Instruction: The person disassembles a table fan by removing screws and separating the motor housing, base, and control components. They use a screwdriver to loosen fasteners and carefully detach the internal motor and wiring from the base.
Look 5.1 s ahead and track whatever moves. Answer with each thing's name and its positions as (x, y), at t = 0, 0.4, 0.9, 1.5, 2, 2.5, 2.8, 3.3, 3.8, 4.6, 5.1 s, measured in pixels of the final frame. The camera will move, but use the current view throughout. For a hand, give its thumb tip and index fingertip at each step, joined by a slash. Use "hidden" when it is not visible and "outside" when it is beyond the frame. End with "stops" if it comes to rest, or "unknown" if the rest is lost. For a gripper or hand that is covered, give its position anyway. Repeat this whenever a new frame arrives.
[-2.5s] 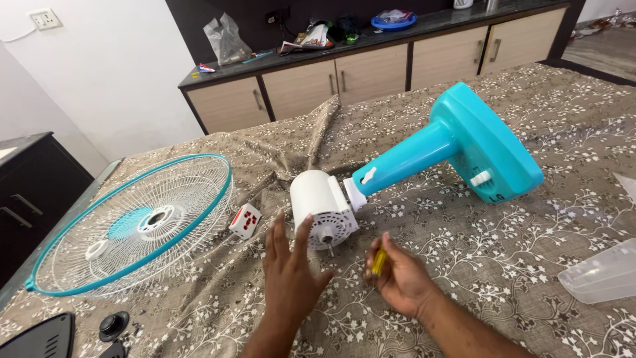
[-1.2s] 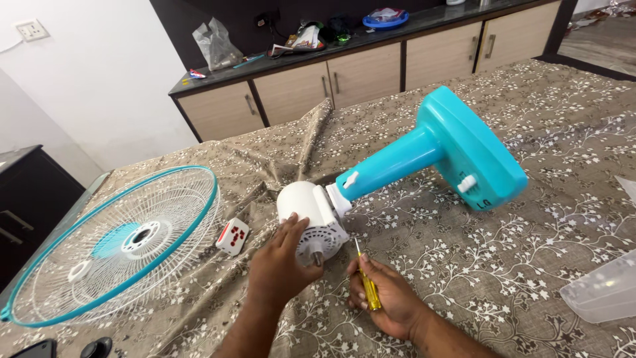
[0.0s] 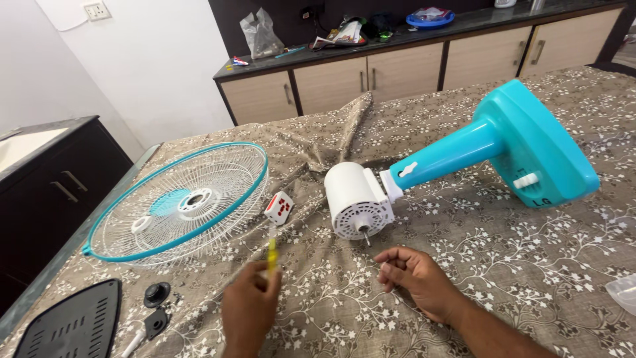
yellow screwdriver: (272, 255) (254, 278) (258, 260) stops
left hand: (280, 274)/(270, 271) (259, 290)/(244, 283) (277, 278)/(288, 261) (273, 281)/(268, 280) (206, 277)/(203, 276) (295, 242)/(278, 229) (384, 241)/(333, 191) (378, 241)/(334, 195) stops
right hand: (385, 267)/(378, 263) (387, 266)/(381, 262) (389, 267)/(382, 263) (389, 267)/(383, 263) (390, 265)/(383, 261) (387, 267)/(381, 264) (385, 263)/(379, 260) (393, 199)/(406, 195) (413, 177)/(402, 171) (407, 165)/(413, 149) (404, 170)/(414, 153)

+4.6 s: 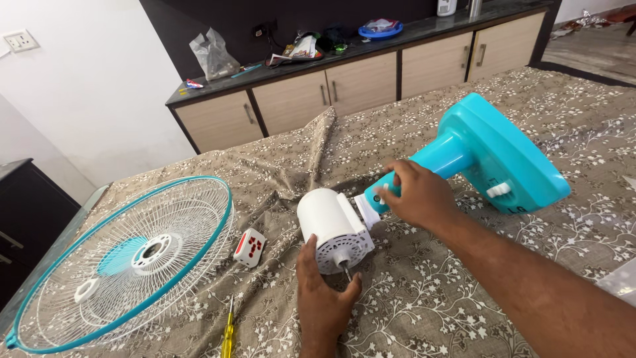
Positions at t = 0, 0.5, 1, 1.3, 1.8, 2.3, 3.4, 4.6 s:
white wing knob bolt: (385, 189) (386, 191) (386, 191) (385, 192) (384, 190) (384, 192) (397, 165) (387, 290)
left hand: (358, 278)/(310, 233) (360, 276)/(312, 232) (361, 274)/(313, 232) (361, 276)/(313, 231) (360, 276)/(312, 231) (359, 276)/(311, 231) (357, 276)/(310, 231) (381, 312)/(372, 308)
right hand: (384, 191)/(387, 173) (381, 197)/(389, 177) (387, 200)/(383, 187) (389, 187)/(388, 176) (401, 193)/(391, 196) (394, 186)/(390, 190) (386, 174)/(394, 163) (391, 298)/(389, 288)

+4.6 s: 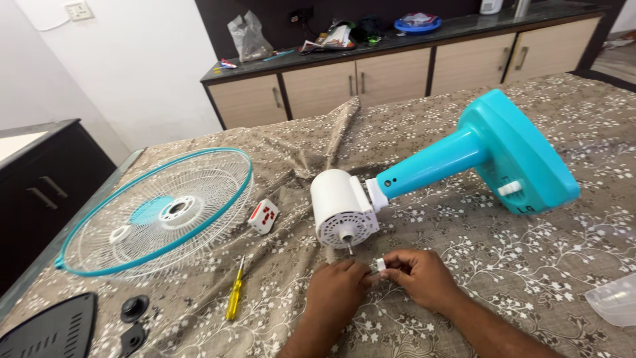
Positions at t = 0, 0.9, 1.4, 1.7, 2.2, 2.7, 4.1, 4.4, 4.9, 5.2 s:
yellow screwdriver: (236, 292) (236, 292) (236, 292) (236, 292) (239, 290) (280, 280) (442, 183) (411, 149) (399, 156) (392, 160)
white wing knob bolt: (381, 266) (357, 285) (207, 282) (203, 286) stops
left hand: (372, 281)/(363, 277) (347, 296)/(342, 296) (200, 299)/(195, 302) (230, 298)/(213, 304) (242, 305)/(227, 312) (282, 298)/(276, 303) (360, 250)/(318, 206) (359, 247)/(319, 205) (358, 247)/(319, 204) (354, 247)/(320, 204)
right hand: (384, 274)/(383, 265) (381, 275)/(388, 276) (384, 276)/(389, 277) (381, 275)/(389, 276) (384, 281)/(389, 281) (381, 286)/(376, 268) (422, 191)/(458, 158) (393, 158)/(416, 124) (381, 164)/(395, 140) (382, 165)/(387, 145)

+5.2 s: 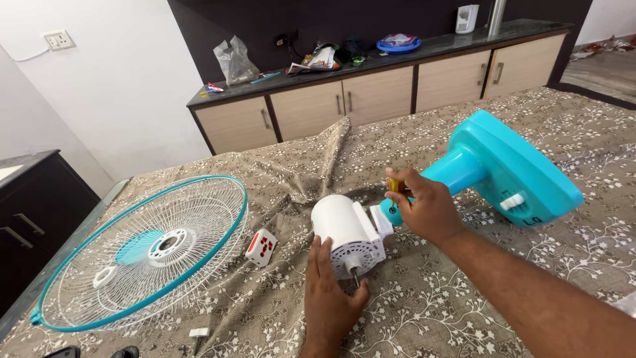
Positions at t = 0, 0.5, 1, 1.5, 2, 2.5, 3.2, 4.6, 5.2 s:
yellow screwdriver: (394, 186) (399, 186) (394, 193) (396, 193) (404, 196) (400, 200) (404, 194) (404, 185) (405, 183)
turquoise fan body with white motor: (447, 174) (447, 174) (447, 174) (447, 174) (447, 174) (447, 174) (447, 174) (447, 162) (448, 161)
left hand: (362, 282)/(325, 239) (359, 285)/(324, 239) (359, 284)/(323, 241) (359, 286)/(323, 239) (359, 286)/(323, 238) (362, 282)/(322, 245) (416, 232)/(416, 219) (398, 213)/(408, 207) (379, 220)/(402, 208)
right hand: (387, 195)/(391, 174) (389, 186)/(396, 170) (388, 191)/(384, 173) (392, 195)/(385, 172) (403, 194)/(401, 165) (398, 202)/(395, 190) (410, 195)/(404, 177) (403, 183)/(404, 166) (403, 181)/(407, 163)

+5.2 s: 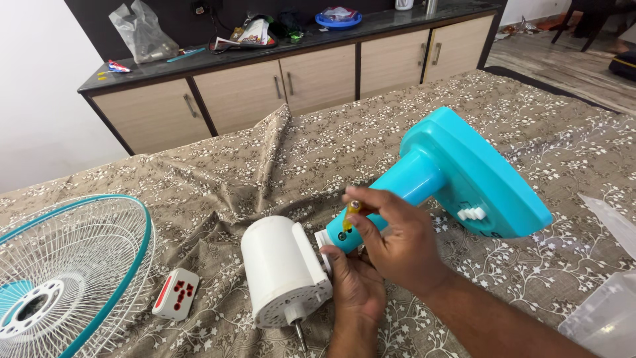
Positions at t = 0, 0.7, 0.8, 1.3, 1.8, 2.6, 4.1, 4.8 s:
yellow screwdriver: (350, 217) (353, 216) (352, 215) (353, 216) (354, 218) (360, 219) (423, 251) (362, 239)
left hand: (322, 251)/(349, 227) (325, 244)/(353, 224) (325, 243)/(354, 223) (326, 242)/(353, 225) stops
right hand: (347, 218)/(350, 193) (353, 218)/(353, 196) (356, 215)/(353, 195) (350, 226)/(352, 202) (350, 226)/(355, 202) (351, 227)/(354, 203) (404, 251)/(404, 239) (352, 246)/(349, 228)

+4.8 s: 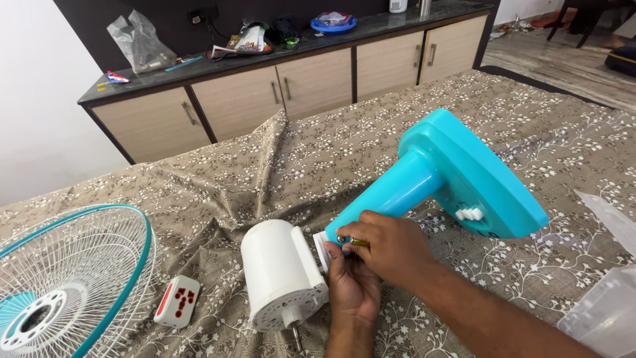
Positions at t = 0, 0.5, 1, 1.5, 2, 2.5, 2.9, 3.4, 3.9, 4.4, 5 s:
yellow screwdriver: (356, 242) (341, 239) (421, 261) (436, 273) (426, 280) (382, 328) (375, 340) (391, 316) (390, 313) stops
left hand: (326, 244)/(347, 231) (319, 244)/(342, 235) (341, 238)/(374, 235) (407, 259)/(411, 265) (387, 302)/(389, 298) outside outside outside (263, 328)/(238, 308) (269, 320)/(253, 308) (278, 318)/(252, 315)
right hand: (346, 249)/(342, 231) (340, 244)/(342, 233) (401, 255)/(399, 263) (416, 266)/(408, 272) (400, 276)/(402, 277) (374, 328)/(382, 317) (370, 338)/(379, 322) (384, 319)/(386, 286) (375, 322)/(380, 285) (304, 296)/(308, 270) (300, 310)/(321, 293)

